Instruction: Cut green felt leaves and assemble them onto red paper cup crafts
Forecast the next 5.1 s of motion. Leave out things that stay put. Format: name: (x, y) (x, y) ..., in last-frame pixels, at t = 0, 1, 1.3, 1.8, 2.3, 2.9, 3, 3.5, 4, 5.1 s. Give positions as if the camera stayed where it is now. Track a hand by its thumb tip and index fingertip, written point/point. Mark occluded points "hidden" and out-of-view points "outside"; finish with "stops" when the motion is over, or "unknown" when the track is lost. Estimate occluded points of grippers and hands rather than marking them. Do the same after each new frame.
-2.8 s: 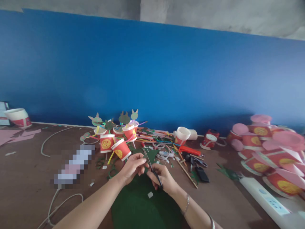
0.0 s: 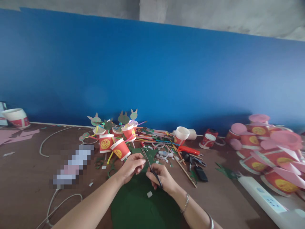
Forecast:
black-handled scissors: (151, 169) (158, 167) (158, 167) (159, 164) (159, 163) stops
left hand: (146, 161)/(142, 163) (151, 173)/(147, 174) (146, 162)/(145, 162) (148, 168)/(149, 171) (143, 167)/(146, 162) (146, 170)/(143, 160) (146, 170)/(142, 163) (149, 173)/(146, 165) (147, 167)/(146, 164) (145, 161)/(146, 161)
right hand: (145, 174)/(148, 175) (150, 166)/(153, 169) (150, 166)/(153, 167) (152, 163)/(155, 164) (152, 164)/(154, 165) (152, 164)/(154, 165) (152, 164)/(154, 165) (151, 169)/(152, 162) (154, 165)/(155, 161) (154, 165)/(154, 161)

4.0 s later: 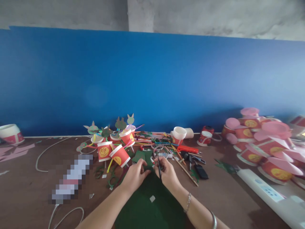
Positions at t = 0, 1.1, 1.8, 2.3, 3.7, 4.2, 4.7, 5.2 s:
black-handled scissors: (159, 165) (157, 165) (161, 166) (152, 171) stops
left hand: (149, 171)/(147, 167) (145, 165)/(147, 165) (149, 164)/(146, 170) (146, 159)/(142, 168) (147, 162)/(144, 170) stops
right hand: (155, 168)/(155, 164) (155, 168)/(154, 164) (153, 166)/(155, 161) (145, 177)/(147, 175) (147, 175)/(149, 176) stops

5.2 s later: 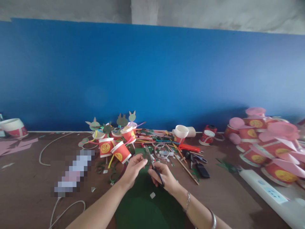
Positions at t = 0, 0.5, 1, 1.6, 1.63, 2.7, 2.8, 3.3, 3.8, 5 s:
left hand: (147, 159)/(144, 166) (146, 159)/(142, 165) (147, 160)/(143, 167) (146, 159)/(143, 165) (146, 159)/(143, 164) (147, 158)/(147, 162) (148, 159)/(149, 161) (148, 160)/(149, 161) (147, 159)/(146, 163) (148, 162)/(151, 156)

